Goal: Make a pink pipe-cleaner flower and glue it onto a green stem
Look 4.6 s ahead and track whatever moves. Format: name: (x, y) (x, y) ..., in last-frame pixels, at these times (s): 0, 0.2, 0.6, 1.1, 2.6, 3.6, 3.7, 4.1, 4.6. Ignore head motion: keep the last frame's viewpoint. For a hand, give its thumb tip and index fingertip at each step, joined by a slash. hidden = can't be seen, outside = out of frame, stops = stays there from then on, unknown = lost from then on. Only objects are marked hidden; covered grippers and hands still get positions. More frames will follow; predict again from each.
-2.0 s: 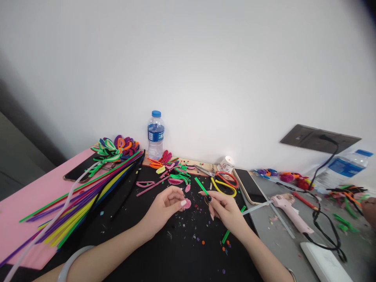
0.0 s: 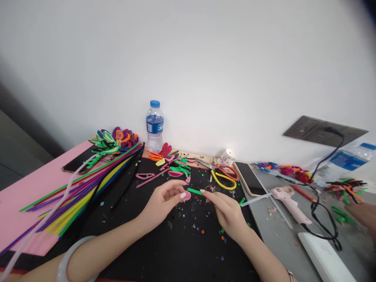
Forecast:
left hand: (186, 194)/(187, 186) (186, 194)/(187, 187) (187, 194)/(187, 190) (187, 196)/(188, 194) stops

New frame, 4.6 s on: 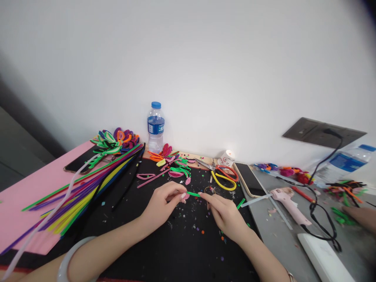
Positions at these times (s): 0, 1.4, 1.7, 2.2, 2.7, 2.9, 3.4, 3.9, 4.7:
green pipe-cleaner stem: (198, 196) (195, 196) (194, 196) (192, 197) (190, 198) (189, 199) (189, 201) (189, 200) (188, 204)
right hand: (212, 204)/(199, 196) (210, 207)/(197, 196) (208, 207)/(195, 197) (204, 211)/(192, 199) (202, 213)/(190, 202) (202, 213)/(189, 203) (201, 213)/(188, 204) stops

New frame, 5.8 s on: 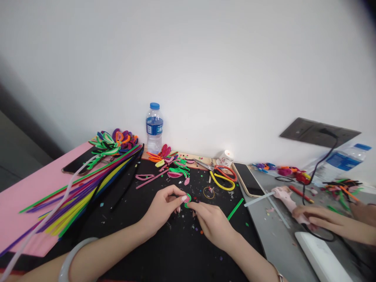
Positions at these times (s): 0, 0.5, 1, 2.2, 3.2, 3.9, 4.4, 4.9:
pink pipe-cleaner flower: (187, 199) (187, 200) (188, 200) (187, 198) (190, 206) stops
green pipe-cleaner stem: (186, 205) (187, 206) (187, 206) (196, 210) (200, 220) stops
left hand: (187, 197)/(185, 199) (187, 198)/(185, 199) (188, 198)/(186, 199) (187, 196)/(185, 194) (191, 204)/(185, 200) stops

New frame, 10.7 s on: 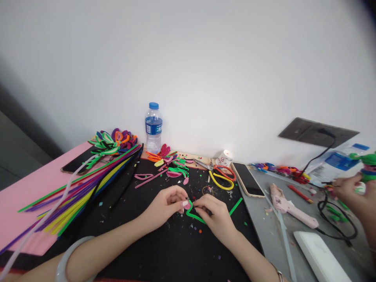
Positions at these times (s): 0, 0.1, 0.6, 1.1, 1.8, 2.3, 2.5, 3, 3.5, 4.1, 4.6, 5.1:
green pipe-cleaner stem: (201, 221) (202, 221) (203, 221) (203, 221) (203, 219) (203, 218) (203, 218) (202, 221) (198, 217) (202, 201) stops
right hand: (197, 207)/(193, 209) (198, 206)/(195, 210) (201, 205)/(199, 208) (205, 202)/(209, 207) (213, 192)/(211, 200) (205, 201)/(209, 202) (202, 204)/(208, 196) (199, 208)/(193, 203) (199, 209)/(191, 201) (202, 202)/(195, 203) (202, 202)/(196, 202) (206, 199)/(205, 198)

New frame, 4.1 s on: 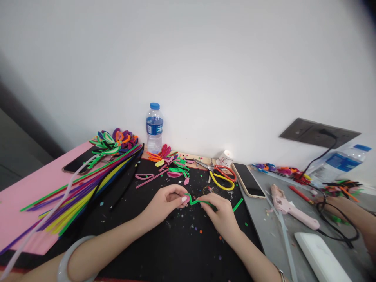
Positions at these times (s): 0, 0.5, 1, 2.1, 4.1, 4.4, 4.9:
pink pipe-cleaner flower: (186, 201) (186, 202) (185, 204) (187, 209) (183, 203) (183, 199) (182, 194)
green pipe-cleaner stem: (203, 201) (205, 202) (205, 201) (204, 198) (196, 185) (195, 180) (189, 176)
pink hot glue gun: (287, 206) (287, 206) (287, 206) (287, 206) (283, 201) (279, 181) (220, 189)
left hand: (188, 199)/(188, 196) (189, 201)/(186, 197) (189, 204)/(186, 199) (191, 209)/(191, 203) (190, 200)/(186, 198) (188, 197)/(185, 193) (184, 192)/(183, 188)
right hand: (202, 203)/(196, 203) (203, 202)/(196, 202) (206, 199)/(206, 198) (207, 196)/(208, 197) (286, 206)/(286, 200) (273, 192)/(272, 179) (214, 196)/(209, 193)

